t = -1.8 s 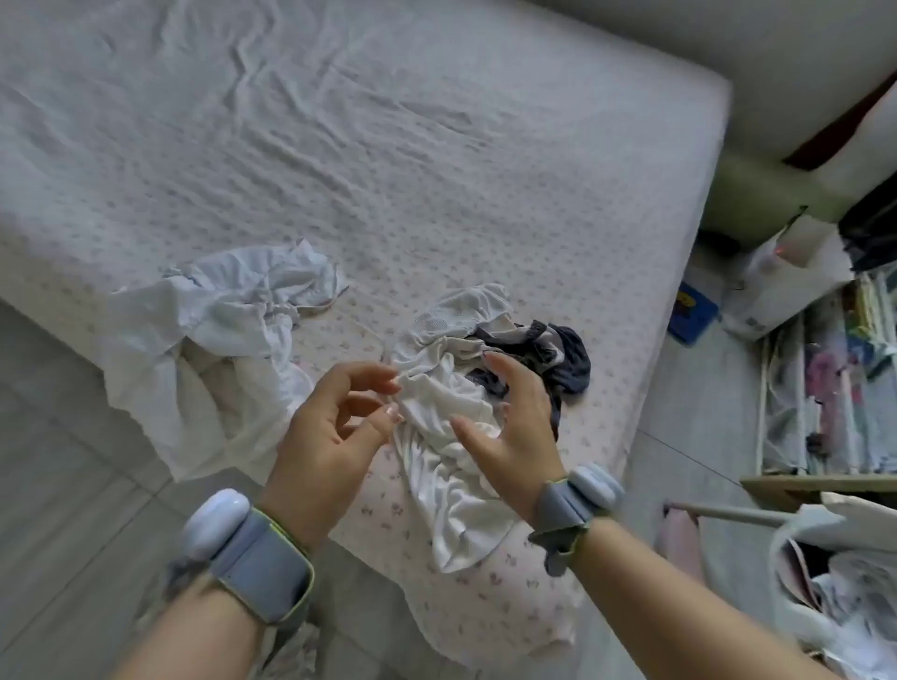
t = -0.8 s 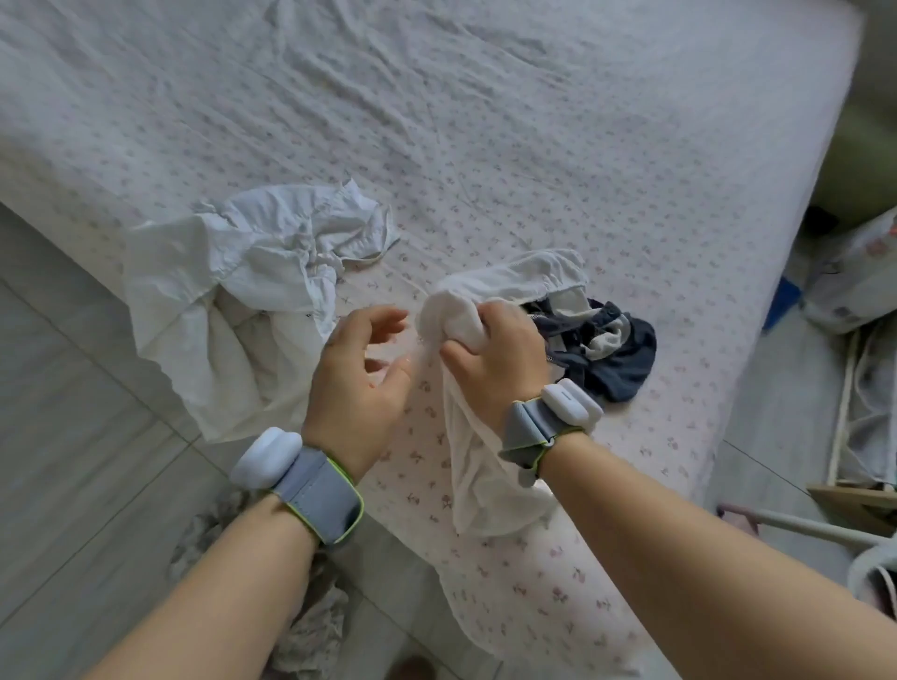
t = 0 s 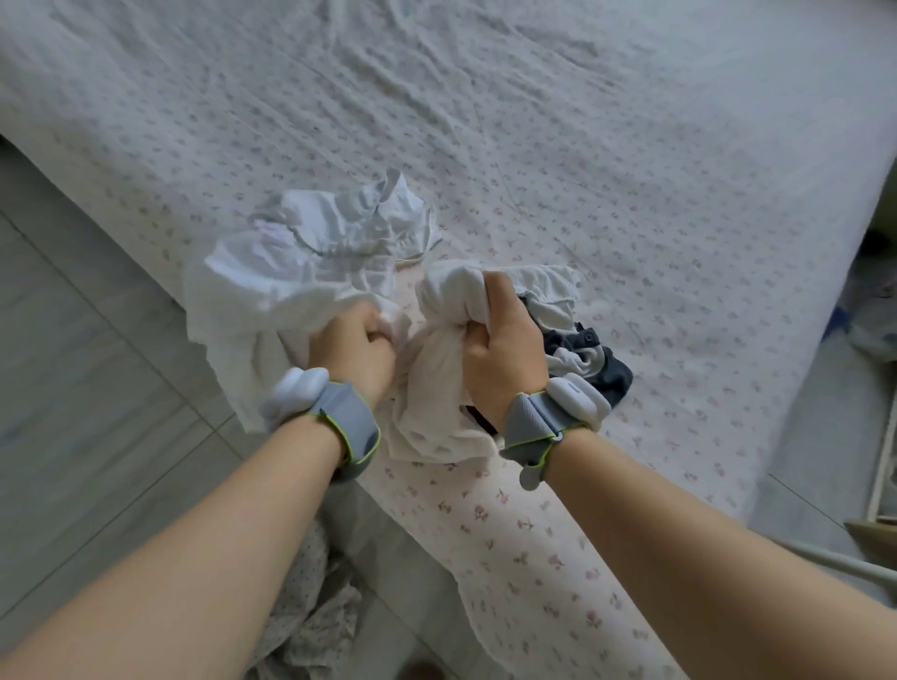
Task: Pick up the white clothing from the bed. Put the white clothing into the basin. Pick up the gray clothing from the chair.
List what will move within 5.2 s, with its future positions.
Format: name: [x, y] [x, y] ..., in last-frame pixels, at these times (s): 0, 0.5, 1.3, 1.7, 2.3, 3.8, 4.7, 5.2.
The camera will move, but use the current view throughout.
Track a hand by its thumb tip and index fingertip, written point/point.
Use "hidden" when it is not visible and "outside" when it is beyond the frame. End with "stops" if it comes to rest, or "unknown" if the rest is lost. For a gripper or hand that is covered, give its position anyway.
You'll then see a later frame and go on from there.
white garment with ties: [308, 280] [524, 401] outside outside outside outside stops
cream and navy garment: [469, 336] [741, 366] outside outside outside outside stops
left hand: [368, 329]/[384, 339] [858, 296]/outside unknown
right hand: [479, 323]/[463, 290] [860, 402]/[836, 349] unknown

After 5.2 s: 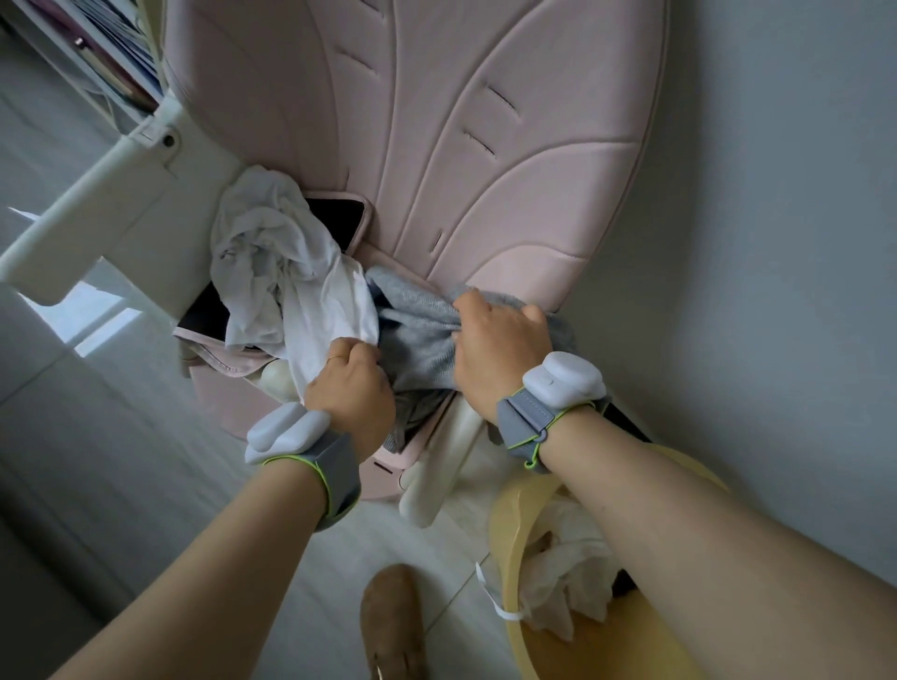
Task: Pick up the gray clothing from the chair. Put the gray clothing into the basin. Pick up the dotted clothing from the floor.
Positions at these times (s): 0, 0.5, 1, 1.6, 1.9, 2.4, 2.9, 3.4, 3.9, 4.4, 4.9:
gray garment: [435, 336] [500, 359] [796, 421] [705, 538] [632, 562] stops
small white garment: [292, 280] [317, 380] [572, 436] [660, 609] [597, 593] stops
left hand: [371, 373]/[372, 354] [450, 406]/[511, 372] unknown
right hand: [466, 331]/[460, 309] [597, 354]/[603, 341] unknown

